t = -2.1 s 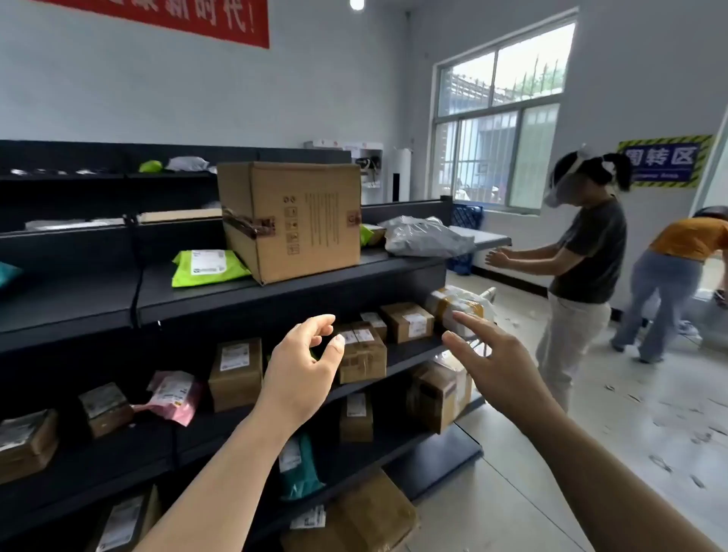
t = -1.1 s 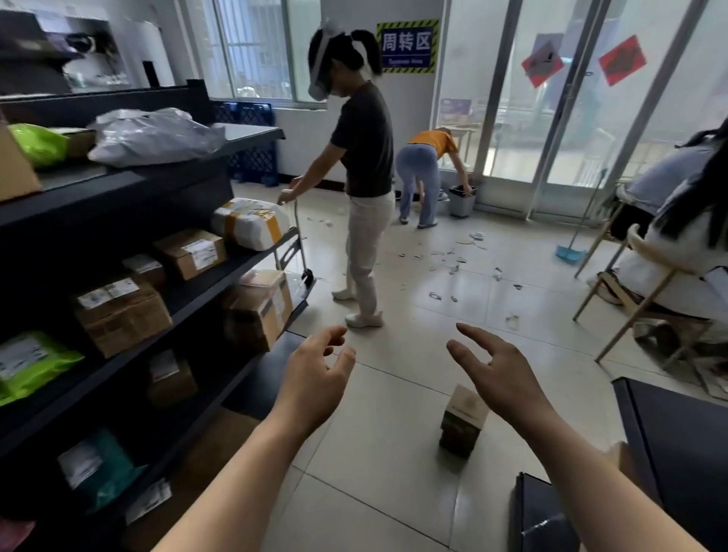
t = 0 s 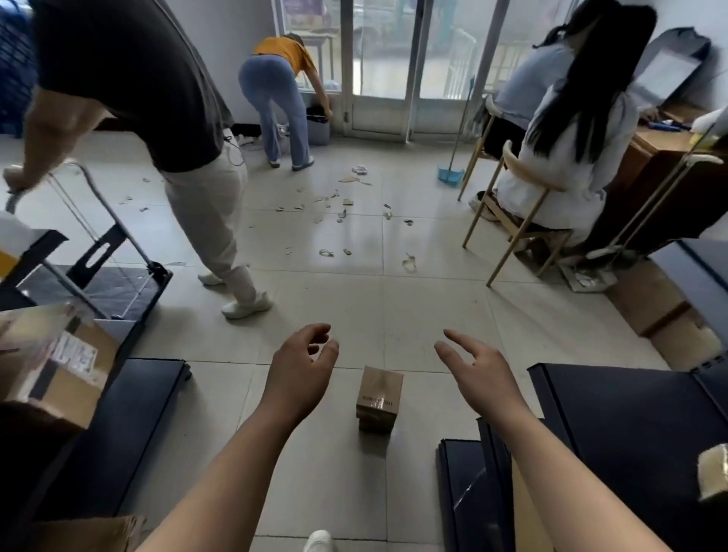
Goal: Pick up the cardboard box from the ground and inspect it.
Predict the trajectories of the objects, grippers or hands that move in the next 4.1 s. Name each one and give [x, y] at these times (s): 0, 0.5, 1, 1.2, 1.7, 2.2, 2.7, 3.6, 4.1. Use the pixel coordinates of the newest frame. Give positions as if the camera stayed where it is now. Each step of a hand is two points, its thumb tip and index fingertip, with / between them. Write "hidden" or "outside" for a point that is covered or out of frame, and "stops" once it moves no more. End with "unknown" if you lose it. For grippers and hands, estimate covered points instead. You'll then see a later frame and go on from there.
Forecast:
brown cardboard LED bulb box with shipping label: [379, 395] [379, 395] [379, 395] [379, 395] [382, 395] [382, 398] [383, 388] [385, 301] [380, 265]
left hand: [333, 338]/[329, 321] [339, 300]/[340, 293] [357, 332]/[357, 326] [361, 350]/[360, 344] [364, 374]/[357, 364] [369, 382]/[368, 370] [368, 370]/[367, 358] [362, 269]/[362, 251] [350, 224]/[345, 198]
right hand: [437, 341]/[442, 326] [419, 313]/[427, 309] [410, 343]/[416, 341] [406, 358]/[412, 356] [398, 379]/[405, 378] [390, 385]/[398, 379] [392, 372]/[401, 366] [402, 272]/[420, 257] [400, 227]/[421, 210]

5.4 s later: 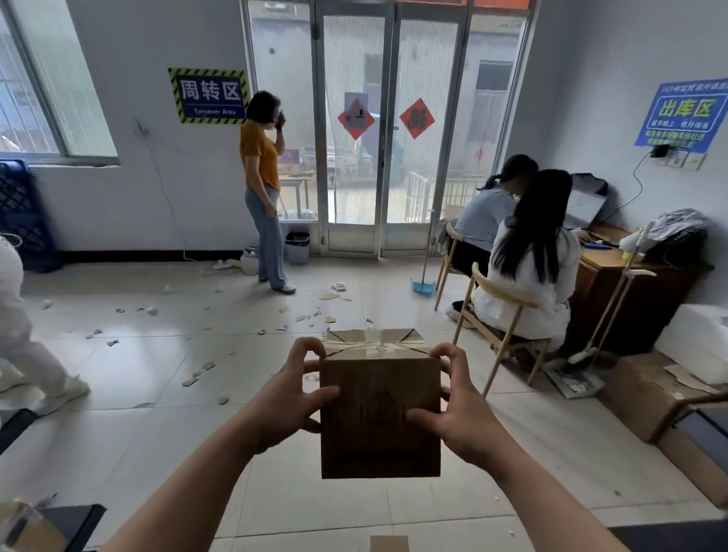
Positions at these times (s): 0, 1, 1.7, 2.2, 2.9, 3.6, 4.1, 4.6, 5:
brown cardboard LED bulb box with shipping label: [380, 406] [366, 403] [360, 402] [359, 396] [372, 401] [369, 392] [372, 379] stops
left hand: [337, 386]/[326, 358] [321, 363]/[312, 350] [321, 364]/[316, 361] [331, 366]/[312, 355] [351, 400]/[342, 335] [313, 332]/[332, 335] [355, 357]/[355, 326] [363, 371]/[338, 332] [363, 369]/[339, 333]
right hand: [403, 412]/[426, 352] [385, 436]/[406, 334] [399, 362]/[402, 346] [412, 350]/[392, 338] [418, 340]/[395, 360] [417, 333]/[415, 318] [377, 351]/[410, 346] [388, 345]/[398, 345] [409, 332]/[400, 314]

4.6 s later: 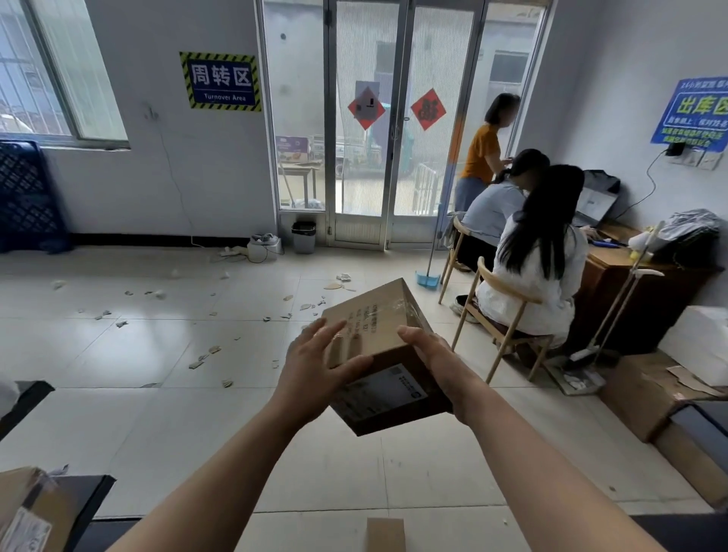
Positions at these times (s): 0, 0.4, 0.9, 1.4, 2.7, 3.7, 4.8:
brown cardboard LED bulb box with shipping label: [381, 359] [376, 358] [376, 363] [369, 378] [367, 408] [359, 422] [352, 426]
left hand: [370, 353]/[346, 316] [370, 351]/[347, 317] [355, 351]/[327, 297] [351, 367]/[348, 306] [331, 404]/[339, 367] [344, 449]/[336, 377] [329, 464]/[322, 385]
right hand: [394, 329]/[403, 331] [414, 318]/[407, 301] [401, 335]/[398, 309] [398, 350]/[393, 325] [404, 361]/[394, 347] [390, 409]/[382, 377] [389, 421]/[383, 380]

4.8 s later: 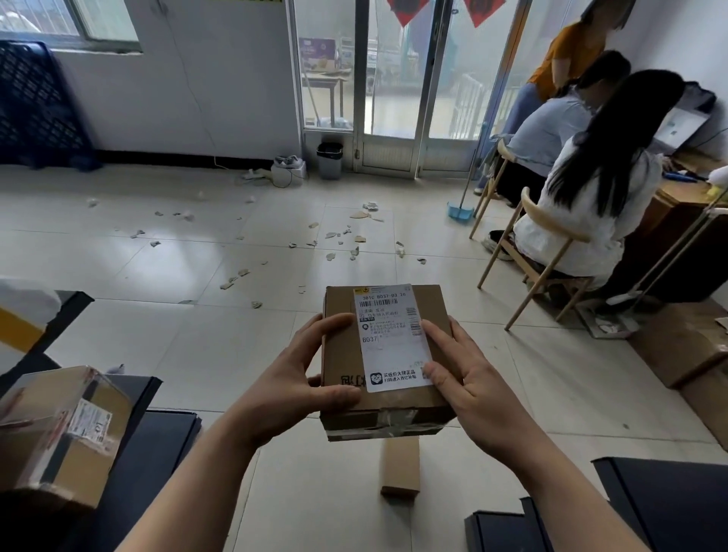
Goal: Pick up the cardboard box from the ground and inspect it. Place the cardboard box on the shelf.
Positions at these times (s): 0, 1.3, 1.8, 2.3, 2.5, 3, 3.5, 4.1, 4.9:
brown cardboard LED bulb box with shipping label: [386, 361] outside hidden hidden hidden hidden hidden hidden hidden
left hand: [361, 398]/[353, 315] outside unknown
right hand: [427, 358]/[423, 314] outside unknown

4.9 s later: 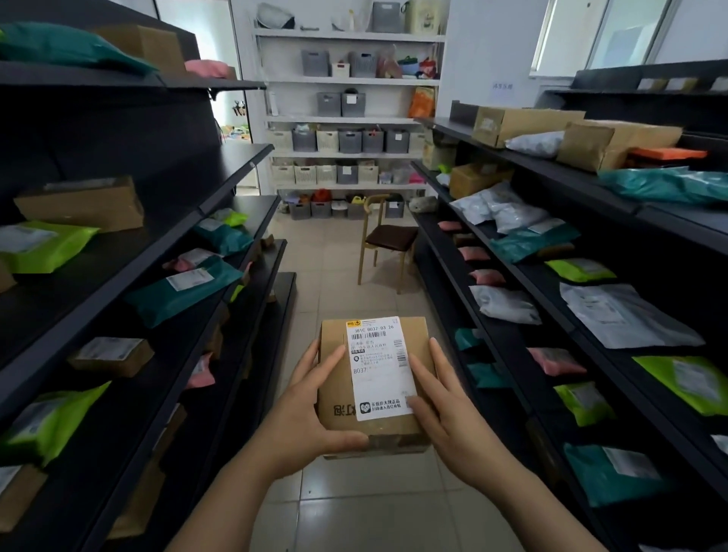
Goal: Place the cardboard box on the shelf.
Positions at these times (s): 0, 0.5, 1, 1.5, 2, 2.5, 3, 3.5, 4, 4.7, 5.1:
brown cardboard LED bulb box with shipping label: [375, 386] [372, 291] [389, 241] [372, 212] [358, 191] [372, 179] [374, 169] [361, 169] [326, 156] [301, 142] [291, 125]
left hand: [368, 444]/[343, 340] [372, 317]/[348, 259] [391, 257]/[369, 217] [372, 222]/[355, 192] [356, 198]/[346, 174] [371, 186]/[362, 163] [375, 175]/[363, 154] [362, 175]/[350, 156] [329, 162]/[315, 146] [307, 150]/[288, 134] [295, 135]/[274, 117]
right hand: [407, 394]/[406, 345] [389, 304]/[393, 256] [404, 249]/[407, 212] [382, 215]/[385, 186] [364, 193]/[368, 168] [378, 181]/[381, 159] [381, 170]/[383, 151] [368, 170]/[368, 152] [333, 157]/[333, 141] [308, 145]/[305, 128] [297, 129]/[295, 112]

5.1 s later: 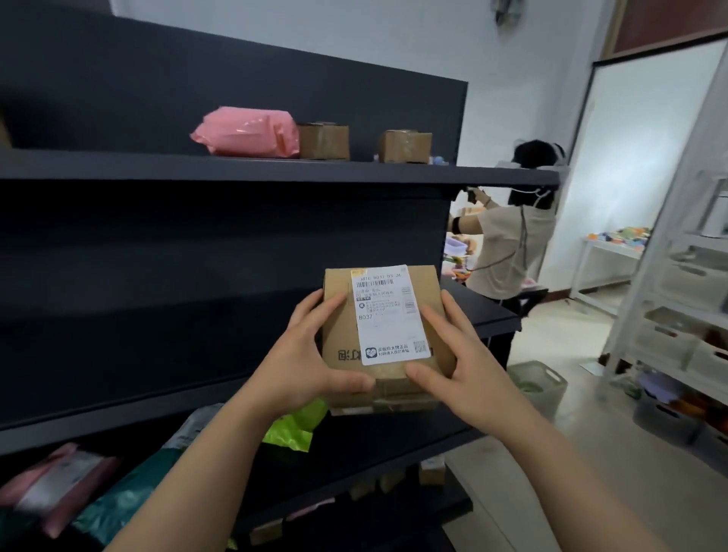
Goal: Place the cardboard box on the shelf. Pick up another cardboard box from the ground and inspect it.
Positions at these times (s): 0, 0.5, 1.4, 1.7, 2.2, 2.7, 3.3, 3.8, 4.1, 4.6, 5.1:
brown cardboard LED bulb box with shipping label: [383, 338] [326, 299] [267, 293] [269, 292] [271, 293] [268, 291] [273, 296] [273, 296] [273, 296] [273, 296] hidden
left hand: [372, 387]/[346, 287] [315, 321]/[290, 250] [256, 289]/[242, 247] [259, 280]/[247, 246] [259, 271]/[245, 251] [257, 267]/[245, 250] [224, 240]/[216, 218] [221, 284]/[207, 250] [210, 331]/[189, 294] outside unknown
right hand: [403, 367]/[421, 297] [344, 305]/[349, 250] [281, 279]/[290, 248] [282, 273]/[289, 248] [283, 264]/[285, 249] [278, 261]/[285, 246] [299, 236]/[304, 216] [328, 260]/[327, 235] [330, 291]/[324, 265] [9, 451]/[6, 394] unknown

